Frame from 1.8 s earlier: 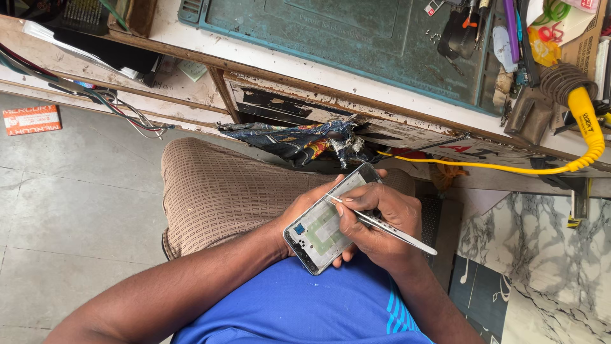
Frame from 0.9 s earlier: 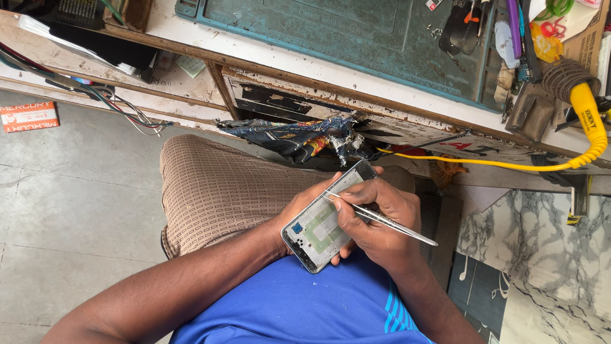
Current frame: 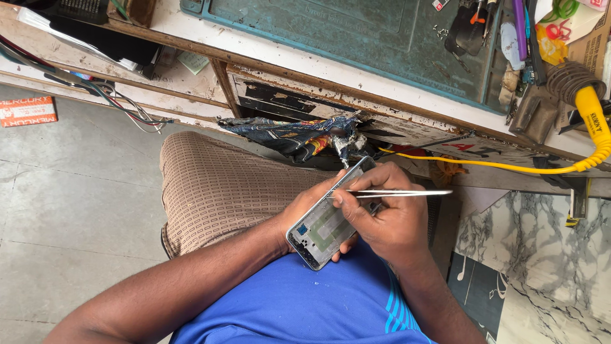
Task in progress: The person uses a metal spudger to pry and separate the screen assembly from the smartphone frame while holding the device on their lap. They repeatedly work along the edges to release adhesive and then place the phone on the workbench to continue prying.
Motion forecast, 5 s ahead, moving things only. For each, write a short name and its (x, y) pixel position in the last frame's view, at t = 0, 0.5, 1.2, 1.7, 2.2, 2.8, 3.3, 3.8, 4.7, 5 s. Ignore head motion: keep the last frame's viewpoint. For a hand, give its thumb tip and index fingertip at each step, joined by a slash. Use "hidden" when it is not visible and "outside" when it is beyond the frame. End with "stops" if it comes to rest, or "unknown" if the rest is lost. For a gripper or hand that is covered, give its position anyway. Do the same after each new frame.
metal tweezers (prying tool): (391, 193) (388, 187) (396, 200) (385, 206) (388, 201) (390, 199) (394, 200) (399, 204) (391, 209) (392, 211)
left hand: (334, 171)/(363, 205) (335, 168)/(371, 188) (325, 157)/(377, 179) (331, 161)/(374, 166) (332, 162)/(374, 166) (328, 166)/(369, 173) (331, 171)/(369, 197) (338, 167)/(382, 196) (332, 168)/(377, 172) (332, 168)/(377, 172)
right hand: (343, 196)/(358, 188) (342, 192)/(357, 179) (350, 196)/(367, 187) (342, 202)/(358, 195) (344, 197)/(360, 190) (349, 188)/(361, 184) (351, 192)/(368, 191) (355, 193)/(376, 192) (347, 198)/(367, 197) (347, 199)/(367, 198)

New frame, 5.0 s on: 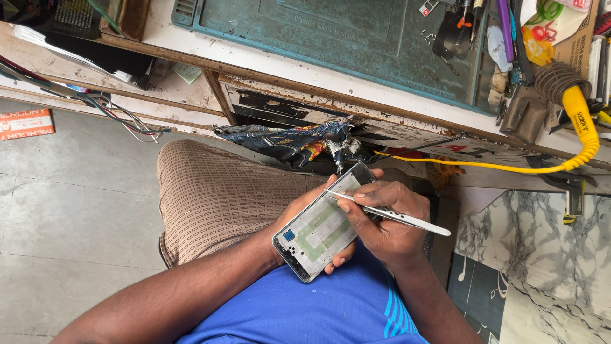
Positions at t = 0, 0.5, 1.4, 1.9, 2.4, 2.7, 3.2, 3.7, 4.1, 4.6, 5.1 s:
metal tweezers (prying tool): (388, 213) (386, 213) (393, 199) (393, 209) (390, 209) (391, 208) (388, 213) (388, 211) (393, 213) (384, 209) (393, 211)
left hand: (328, 172)/(373, 174) (325, 173)/(369, 175) (330, 177)/(366, 221) (328, 175)/(373, 202) (326, 175)/(372, 198) (326, 177)/(358, 216) (324, 178)/(369, 190) (325, 178)/(361, 211) (324, 178)/(362, 205) (322, 175)/(365, 199) (321, 172)/(370, 182)
right hand: (343, 202)/(363, 201) (343, 199)/(361, 200) (352, 183)/(368, 186) (349, 194)/(368, 194) (346, 195)/(365, 197) (348, 191)/(367, 193) (344, 199)/(363, 199) (342, 195)/(362, 197) (349, 189)/(366, 192) (339, 194)/(359, 196) (351, 196)/(370, 195)

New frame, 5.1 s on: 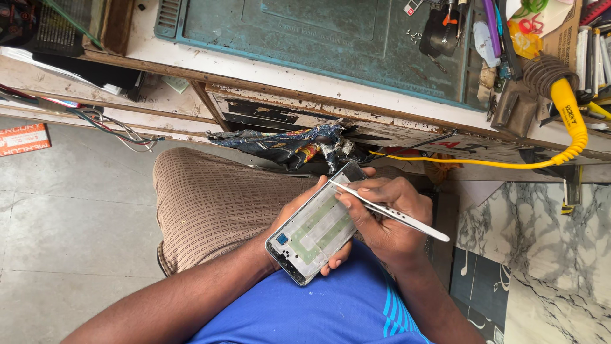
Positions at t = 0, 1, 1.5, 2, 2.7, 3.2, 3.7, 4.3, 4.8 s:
smartphone frame with exposed interior: (317, 224) (316, 226) (315, 225) (316, 225) (316, 223) (314, 220) (315, 216) (316, 211) (320, 211)
metal tweezers (prying tool): (390, 211) (386, 210) (385, 208) (388, 205) (393, 196) (361, 234) (388, 183) (384, 204) (377, 217)
left hand: (317, 174)/(367, 182) (317, 176)/(363, 178) (316, 176)/(362, 184) (317, 176)/(363, 196) (316, 172)/(357, 209) (307, 172)/(350, 198) (302, 169)/(354, 177) (307, 161)/(358, 162) (310, 155)/(364, 158)
right hand: (347, 198)/(367, 196) (343, 188)/(360, 194) (343, 187)/(358, 193) (345, 185)/(361, 189) (358, 182)/(376, 176) (324, 222)/(319, 204) (357, 175)/(360, 151) (362, 204)/(352, 171) (357, 226)/(338, 199)

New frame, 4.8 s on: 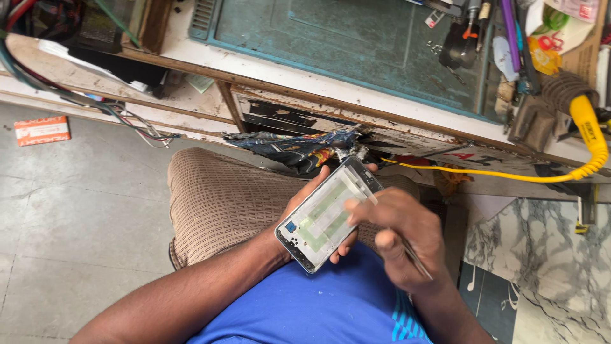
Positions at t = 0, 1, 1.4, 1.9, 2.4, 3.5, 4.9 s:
smartphone frame with exposed interior: (329, 215) (329, 218) (325, 225) (325, 227) (325, 227) (319, 233) (322, 239)
metal tweezers (prying tool): (389, 224) (397, 200) (402, 205) (398, 209) (401, 208) (395, 217) (400, 210)
left hand: (323, 159)/(376, 165) (329, 166)/(375, 208) (324, 171)/(371, 232) (324, 176)/(367, 236) (325, 176)/(369, 235) (324, 183)/(365, 222) (327, 190)/(365, 248)
right hand: (368, 232)/(350, 203) (367, 198)/(379, 188) (370, 195)/(371, 182) (365, 199)/(366, 189) (367, 199)/(369, 189) (361, 201)/(369, 194) (371, 189)/(374, 188)

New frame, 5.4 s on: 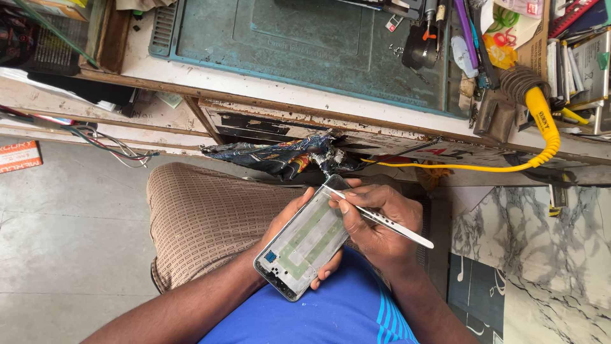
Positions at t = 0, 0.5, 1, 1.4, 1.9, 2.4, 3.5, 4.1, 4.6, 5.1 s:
smartphone frame with exposed interior: (305, 238) (305, 236) (303, 239) (303, 239) (307, 237) (314, 236) (313, 245) (313, 239) (311, 233) (307, 213)
metal tweezers (prying tool): (379, 218) (374, 217) (370, 219) (371, 214) (383, 209) (384, 200) (366, 204) (357, 201) (365, 192) (346, 190)
left hand: (307, 184)/(355, 186) (309, 184)/(357, 202) (305, 184)/(352, 186) (304, 186)/(352, 188) (303, 185)/(351, 236) (311, 183)/(360, 232) (318, 193)/(350, 250) (312, 183)/(348, 238) (307, 181)/(350, 231) (313, 159)/(333, 170)
right hand: (342, 204)/(351, 202) (339, 203)/(346, 203) (337, 204)/(344, 200) (336, 199)/(344, 198) (353, 201)/(358, 191) (357, 191)/(355, 174) (335, 195)/(341, 181) (326, 204)/(333, 183) (343, 184)/(343, 169) (328, 180)/(328, 168)

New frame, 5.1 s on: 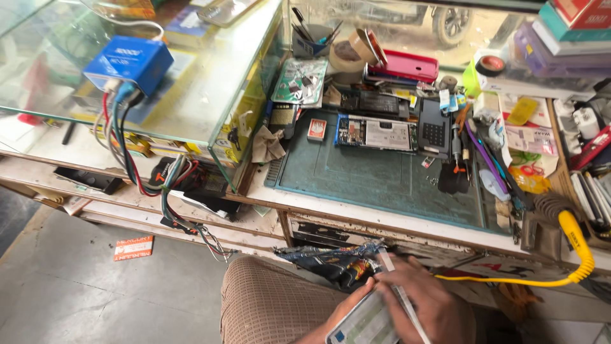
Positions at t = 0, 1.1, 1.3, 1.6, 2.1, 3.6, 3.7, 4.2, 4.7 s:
smartphone frame with exposed interior: (365, 327) (383, 337) (385, 336) (384, 336) (387, 336) (388, 328) (385, 328) stops
metal tweezers (prying tool): (404, 301) outside outside outside outside outside outside outside outside
left hand: (370, 268)/(391, 281) (376, 279)/(423, 289) (378, 280)/(425, 288) (378, 281)/(425, 289) (378, 283)/(422, 286) (381, 275)/(425, 280) (372, 273)/(419, 280) (374, 280)/(412, 273) (371, 280)/(410, 276)
right hand: (384, 288)/(384, 276) (387, 340)/(391, 322) (383, 334)/(391, 322) (379, 335)/(387, 323) (373, 342)/(381, 332) outside outside outside outside/(367, 342)

